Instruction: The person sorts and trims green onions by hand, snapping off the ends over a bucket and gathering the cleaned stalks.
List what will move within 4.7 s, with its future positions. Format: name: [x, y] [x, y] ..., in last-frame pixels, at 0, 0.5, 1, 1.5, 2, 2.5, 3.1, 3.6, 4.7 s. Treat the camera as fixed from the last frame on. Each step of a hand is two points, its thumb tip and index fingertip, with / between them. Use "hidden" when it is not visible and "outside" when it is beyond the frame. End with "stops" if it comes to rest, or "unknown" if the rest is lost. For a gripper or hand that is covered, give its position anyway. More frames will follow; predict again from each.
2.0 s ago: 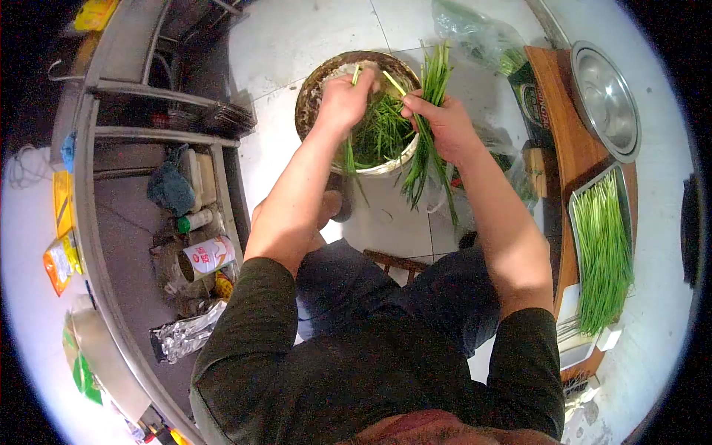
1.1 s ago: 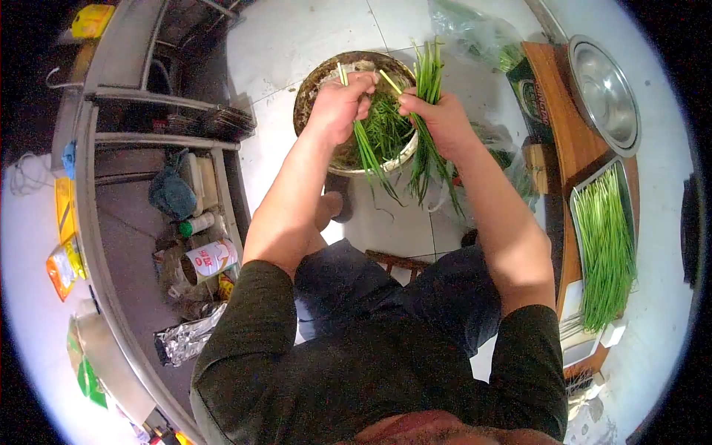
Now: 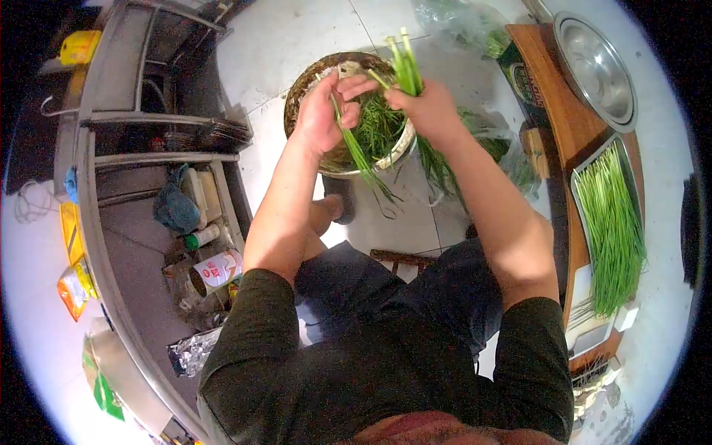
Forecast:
left hand: [334, 74]/[365, 79] [344, 82]/[357, 83] [343, 78]/[351, 89] [350, 84]/[349, 90] [325, 70]/[336, 75] [361, 81]/[366, 93] [362, 81]/[371, 91] [332, 74]/[362, 85] [347, 80]/[358, 92]
right hand: [387, 95]/[393, 95] [384, 97]/[388, 95] [386, 101]/[393, 101] [385, 106]/[394, 98] [378, 112]/[385, 104] [382, 115]/[387, 105] unknown

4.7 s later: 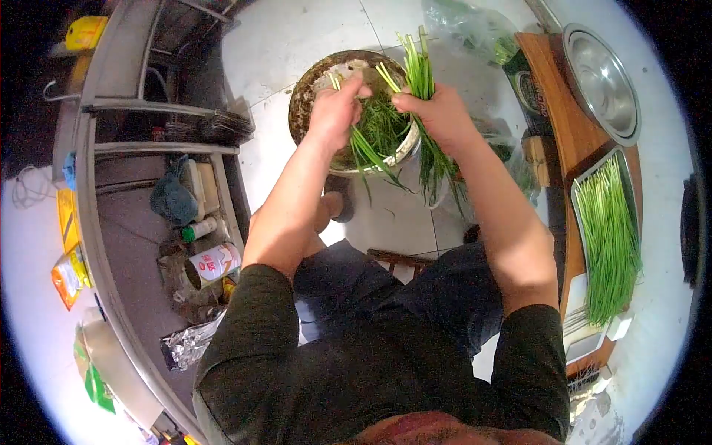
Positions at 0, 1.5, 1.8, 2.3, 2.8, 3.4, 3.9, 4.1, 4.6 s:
bunch of green onions: [424, 112] [408, 121] [424, 113] stops
left hand: [357, 78]/[367, 90] [378, 80]/[375, 87] [363, 73]/[369, 82] [379, 82]/[381, 91] [342, 69]/[344, 74] [383, 87]/[383, 95] [364, 76]/[370, 86] [335, 62]/[339, 72] [365, 83]/[368, 85]
right hand: [394, 100]/[400, 96] [380, 116]/[382, 108] [400, 91]/[402, 95] [393, 102]/[395, 95] [401, 104]/[404, 99] [389, 105]/[394, 97] stops

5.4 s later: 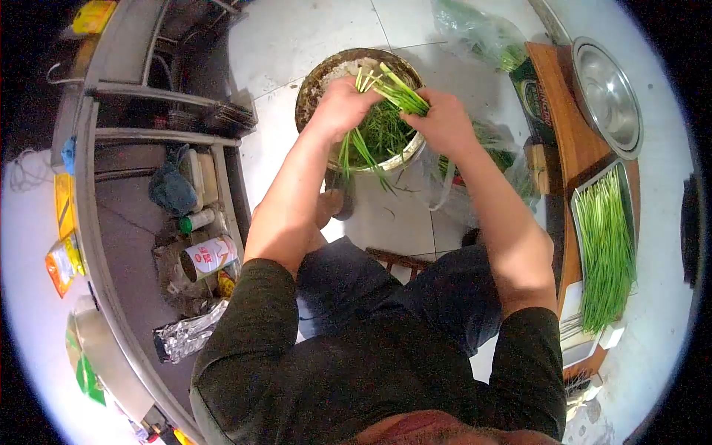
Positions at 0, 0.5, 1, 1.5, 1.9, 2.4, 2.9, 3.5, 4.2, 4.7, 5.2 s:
bunch of green onions: [431, 119] [431, 120] [433, 114] [431, 115] [425, 116] [421, 119] [446, 116] [435, 111] [443, 110] [433, 112] [435, 114]
bunch of trimmed green onions: [353, 135] [356, 133] [360, 134] [375, 131] [379, 134] [379, 134] [364, 127] [377, 130] [350, 125] [378, 132] [373, 129]
left hand: [380, 91]/[380, 92] [372, 81]/[371, 88] [376, 74]/[372, 86] [374, 70]/[381, 85] [399, 78]/[396, 94] [400, 82]/[401, 93] [379, 74]/[374, 85] [399, 84]/[399, 92] [343, 54]/[344, 61] [396, 85]/[397, 93] [388, 77]/[390, 87]
right hand: [406, 115]/[414, 97] [407, 113]/[416, 95] [406, 104]/[411, 101] [405, 100]/[407, 98] [400, 105]/[403, 101] [396, 114]/[395, 106] [439, 82]/[434, 85] [407, 101]/[411, 99] [416, 97]/[421, 95] [405, 100]/[410, 98] [411, 97]/[409, 100]

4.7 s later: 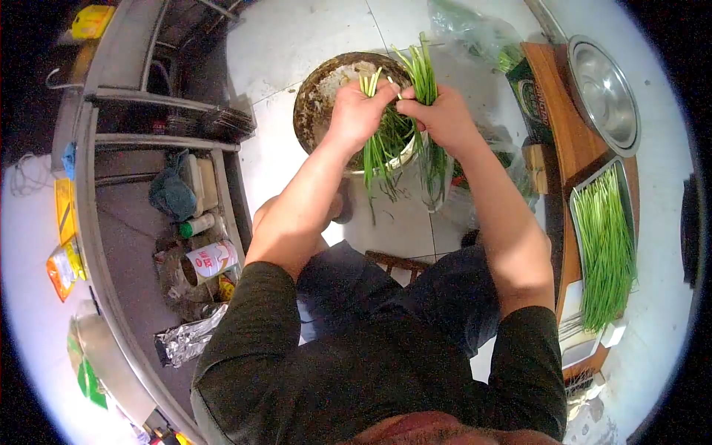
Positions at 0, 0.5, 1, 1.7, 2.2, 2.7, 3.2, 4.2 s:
bunch of green onions: [428, 115] [430, 116] [430, 116] [423, 118] [422, 123] [420, 119] [451, 107] [430, 113]
bunch of trimmed green onions: [375, 136] [369, 133] [363, 135] [376, 139] [374, 135] [366, 128] [362, 126] [383, 137]
left hand: [392, 88]/[393, 96] [383, 81]/[386, 91] [374, 77]/[373, 90] [389, 81]/[390, 93] [387, 82]/[385, 89] [371, 74]/[366, 82] [366, 73]/[356, 80] [395, 81]/[396, 90]
right hand: [401, 104]/[406, 101] [407, 100]/[405, 103] [407, 99]/[403, 102] [396, 110]/[399, 111] [395, 118]/[406, 106] [405, 88]/[398, 94] [431, 78]/[440, 79] [397, 102]/[404, 97]

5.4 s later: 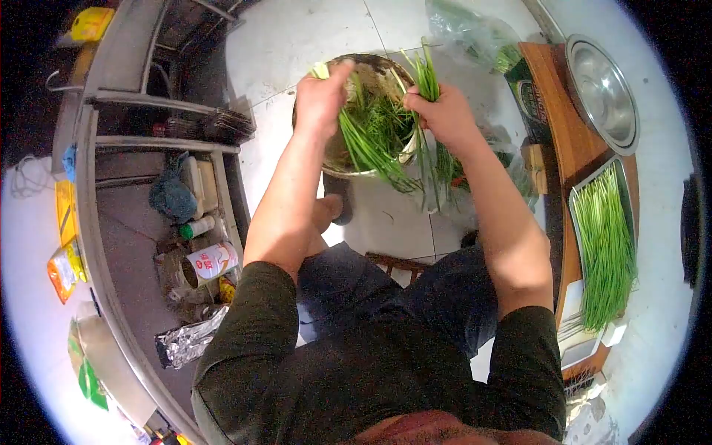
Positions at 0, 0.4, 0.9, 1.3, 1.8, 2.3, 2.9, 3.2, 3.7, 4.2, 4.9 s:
bunch of green onions: [432, 112] [426, 116] [427, 116] [428, 115] [427, 117] [428, 116] [422, 118] [418, 120] [419, 123] [446, 117] [430, 117]
bunch of trimmed green onions: [354, 131] [372, 136] [367, 135] [362, 134] [367, 137] [357, 134] [378, 140] [376, 135] [370, 136] stops
left hand: [347, 66]/[346, 74] [391, 89]/[391, 95] [377, 80]/[376, 90] [372, 77]/[373, 85] [382, 85]/[379, 94] [357, 70]/[359, 82] [388, 78]/[389, 93] [388, 78]/[386, 92] [378, 79]/[376, 90] [370, 72]/[366, 85] [384, 84]/[380, 94]
right hand: [406, 98]/[410, 98] [397, 105]/[402, 103] [401, 110]/[403, 109] [403, 102]/[403, 104] [401, 111]/[408, 108] [402, 102]/[404, 111] [394, 108]/[395, 113] [391, 114]/[394, 113] [395, 95]/[389, 104] [445, 73]/[441, 78] [401, 106]/[407, 98]

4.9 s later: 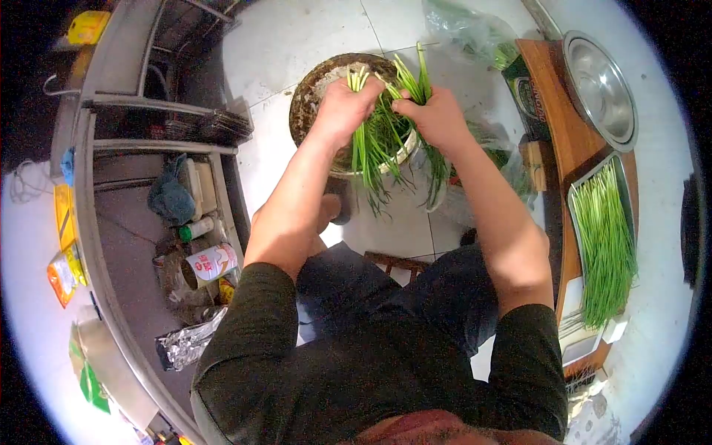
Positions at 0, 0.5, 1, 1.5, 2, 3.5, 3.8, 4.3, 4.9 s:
left hand: [380, 83]/[376, 94] [363, 73]/[364, 76] [386, 92]/[388, 98] [381, 95]/[382, 96] [375, 96]/[370, 101] [382, 84]/[381, 87] [380, 86]/[381, 90] [373, 85]/[373, 94] [384, 86]/[389, 93]
right hand: [397, 105]/[403, 97] [399, 103]/[406, 99] [398, 102]/[393, 109] [396, 105]/[404, 102] [399, 102]/[409, 101] [399, 103]/[402, 109] [395, 105]/[400, 105] stops

